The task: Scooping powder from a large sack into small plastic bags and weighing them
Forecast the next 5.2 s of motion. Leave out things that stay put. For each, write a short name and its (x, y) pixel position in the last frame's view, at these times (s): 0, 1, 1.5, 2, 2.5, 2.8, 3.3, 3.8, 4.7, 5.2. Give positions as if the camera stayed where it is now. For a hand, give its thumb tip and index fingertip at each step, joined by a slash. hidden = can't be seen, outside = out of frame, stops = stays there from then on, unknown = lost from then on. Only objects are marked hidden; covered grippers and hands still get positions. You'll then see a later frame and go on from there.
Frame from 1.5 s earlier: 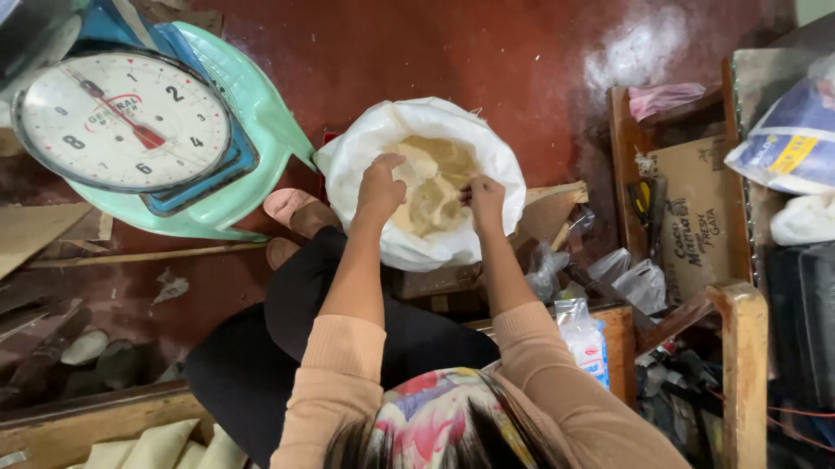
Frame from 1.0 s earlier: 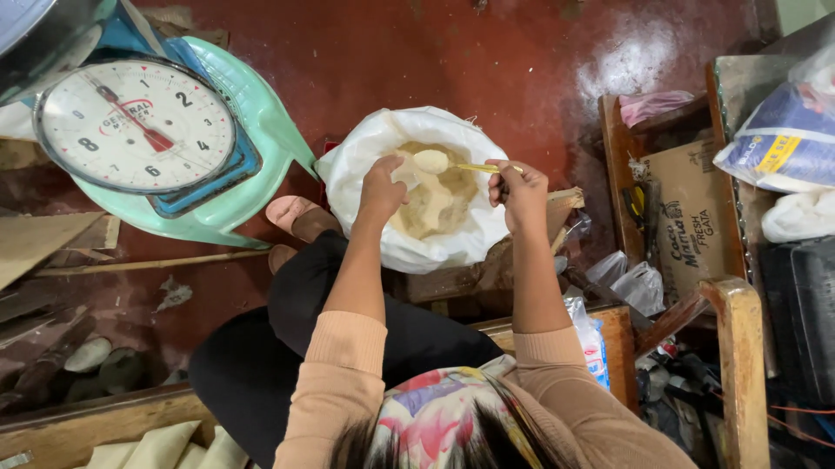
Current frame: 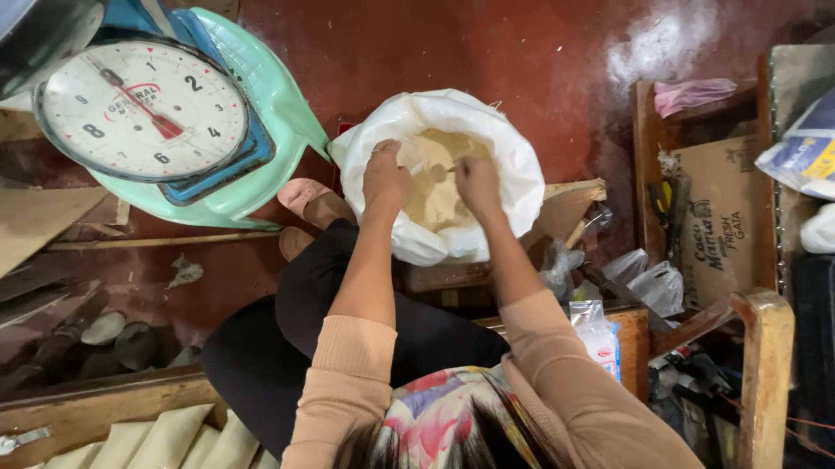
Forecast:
gold metal spoon: (450, 169) (470, 170) (480, 154) (481, 152) (424, 168) (435, 173) (475, 161) (441, 162) (432, 168) (454, 165)
small clear plastic bag: (411, 160) (426, 162) (427, 166) (421, 167) (409, 154) (415, 154) (421, 161) (424, 170) (417, 155) (419, 156)
left hand: (399, 172)/(397, 148) (413, 187)/(415, 148) (414, 184)/(420, 148) (398, 175)/(400, 144) (399, 169)/(400, 144) (403, 170)/(406, 144) (407, 180)/(411, 146) (413, 186)/(416, 147) (406, 173)/(408, 146) (400, 168)/(408, 144)
right hand: (457, 163)/(457, 166) (507, 159)/(486, 165) (524, 135)/(496, 144) (505, 146)/(486, 147) (429, 158)/(426, 166) (447, 160)/(437, 166) (515, 155)/(494, 155) (459, 157)/(445, 168) (439, 160)/(430, 165) (479, 158)/(464, 159)

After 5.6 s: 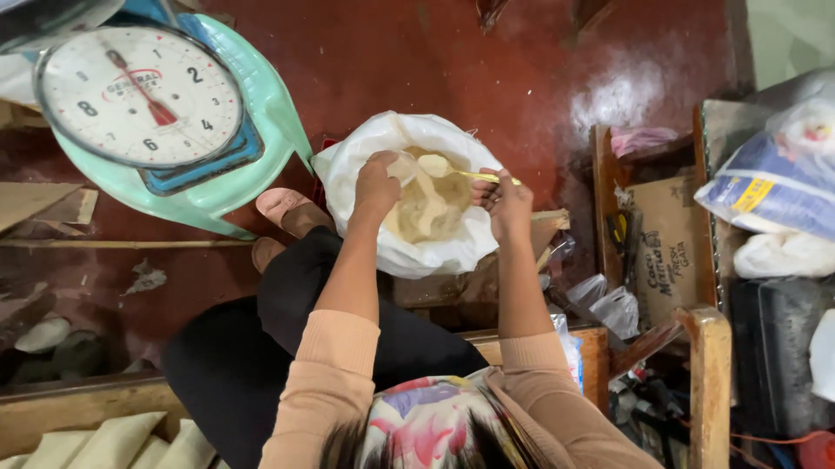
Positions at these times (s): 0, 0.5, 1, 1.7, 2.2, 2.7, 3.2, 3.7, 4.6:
gold metal spoon: (466, 173) (420, 168) (426, 186) (434, 194) (440, 199) (477, 183) (414, 174) (439, 168) hidden
small clear plastic bag: (406, 172) (407, 179) (403, 166) (406, 166) (408, 170) (417, 184) (409, 166) (396, 164) (385, 159)
left hand: (392, 188)/(397, 158) (386, 180)/(396, 157) (391, 178)/(391, 154) (387, 177)/(393, 152) (388, 179)/(397, 155) (402, 189)/(414, 161) (392, 171)/(395, 151) (380, 165)/(384, 155) (368, 162)/(374, 162)
right hand: (501, 171)/(483, 169) (431, 169)/(427, 171) (441, 173)/(434, 180) (419, 193)/(414, 199) (467, 185)/(454, 193) (516, 177)/(497, 179) (434, 178)/(430, 174) (448, 162)/(447, 160) (413, 169)/(417, 176)

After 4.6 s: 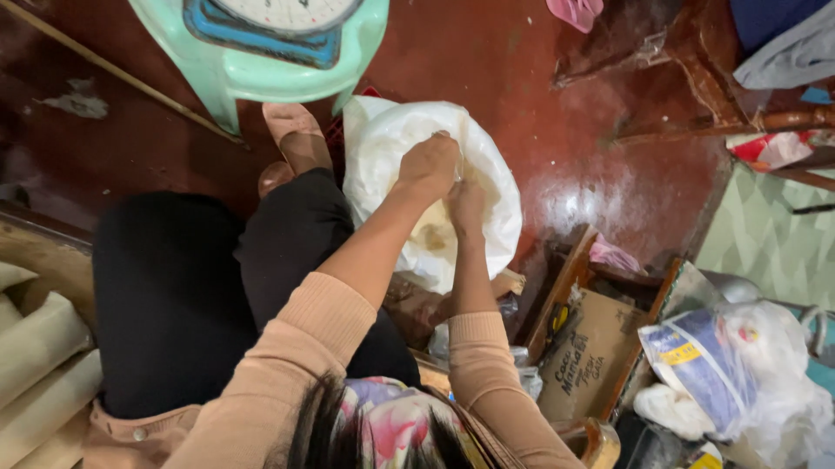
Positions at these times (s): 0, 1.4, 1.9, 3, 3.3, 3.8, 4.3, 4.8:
gold metal spoon: hidden (501, 203) (526, 214) (470, 212) (461, 211) (526, 232) (491, 194) (474, 200)
small clear plastic bag: (457, 167) (464, 185) (463, 170) (464, 176) (467, 180) (469, 184) (465, 185) (468, 174)
left hand: (441, 160)/(444, 162) (453, 184)/(466, 175) (448, 170)/(452, 166) (449, 168)/(452, 168) (457, 162)/(459, 165) (448, 207)/(470, 172) (451, 178)/(469, 165) (466, 165)/(462, 166)
right hand: (454, 182)/(451, 190) (530, 219)/(525, 204) (551, 228)/(544, 213) (441, 203)/(434, 212) (481, 210)/(470, 208) (578, 250)/(553, 239) (513, 210)/(502, 197) (487, 198)/(478, 197)

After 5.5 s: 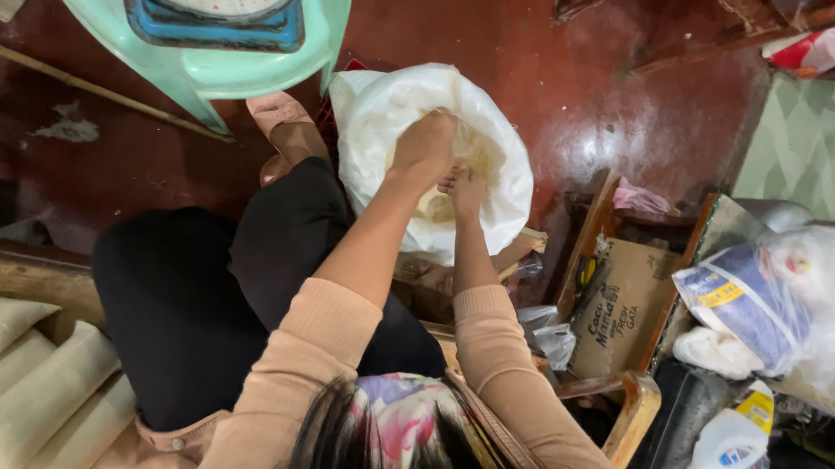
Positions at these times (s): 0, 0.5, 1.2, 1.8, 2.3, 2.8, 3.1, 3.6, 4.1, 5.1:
gold metal spoon: (481, 176) (486, 184) (476, 166) (488, 178) (463, 173) (446, 169) (475, 182) (515, 188) (475, 172) (438, 181)
small clear plastic bag: (461, 141) (455, 145) (462, 163) (458, 142) (457, 136) (447, 138) (446, 145) (451, 157) (441, 168) (450, 153)
left hand: (441, 141)/(447, 136) (434, 148)/(450, 130) (455, 166)/(472, 150) (441, 142)/(451, 128) (442, 138)/(448, 129) (429, 132)/(442, 119) (422, 131)/(430, 125) (429, 154)/(452, 134) (430, 157)/(450, 132) (423, 155)/(439, 127)
right hand: (466, 164)/(453, 166) (520, 196)/(502, 187) (504, 169)/(490, 164) (521, 177)/(505, 175) (438, 146)/(428, 150) (466, 168)/(452, 169) (500, 192)/(490, 183) (547, 203)/(532, 192) (476, 183)/(468, 172) (449, 176)/(443, 179)

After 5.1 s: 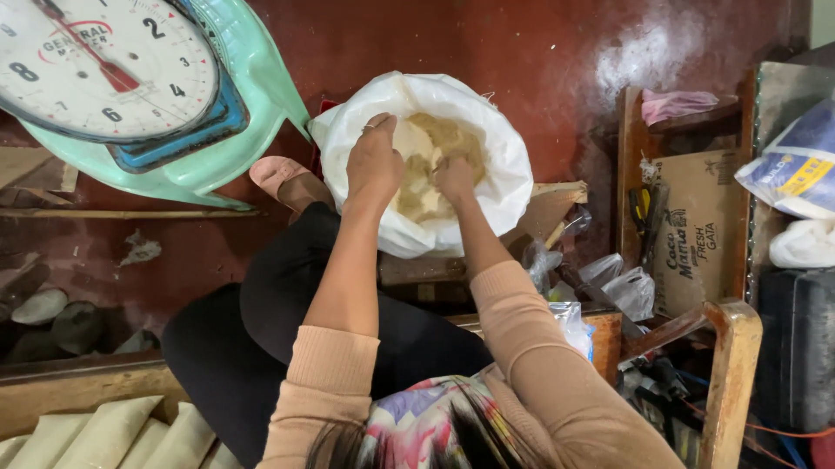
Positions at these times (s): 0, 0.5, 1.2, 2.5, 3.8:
gold metal spoon: (434, 171) (434, 173) (483, 145) (411, 137) (428, 160)
small clear plastic bag: (411, 143) (407, 147) (411, 154) (394, 142) (403, 138)
right hand: (442, 161)/(440, 167) (443, 161)/(437, 173) (531, 138)/(506, 139) (419, 129)/(412, 132) (437, 154)/(433, 160)

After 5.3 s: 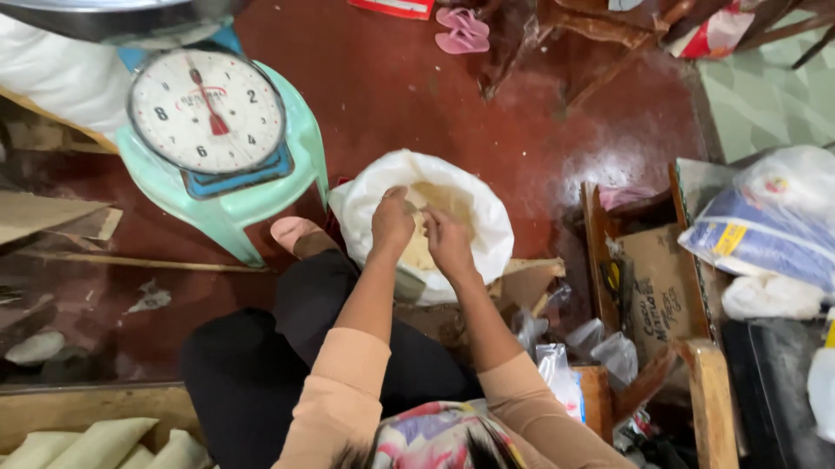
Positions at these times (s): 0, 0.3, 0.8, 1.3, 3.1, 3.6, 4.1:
gold metal spoon: (420, 210) (461, 208) (461, 230) (457, 235) (454, 239) (444, 232) (437, 225)
small clear plastic bag: (415, 221) (416, 224) (413, 215) (412, 204) (405, 210) (408, 203) (410, 195)
left hand: (402, 214)/(405, 190) (397, 200)/(396, 195) (395, 203)/(393, 187) (404, 189)/(387, 161) unknown
right hand: (426, 216)/(421, 212) (481, 205)/(470, 206) (478, 224)/(468, 226) (473, 229)/(464, 232) (471, 233)/(462, 235) (470, 235)/(462, 239) (443, 215)/(440, 219)

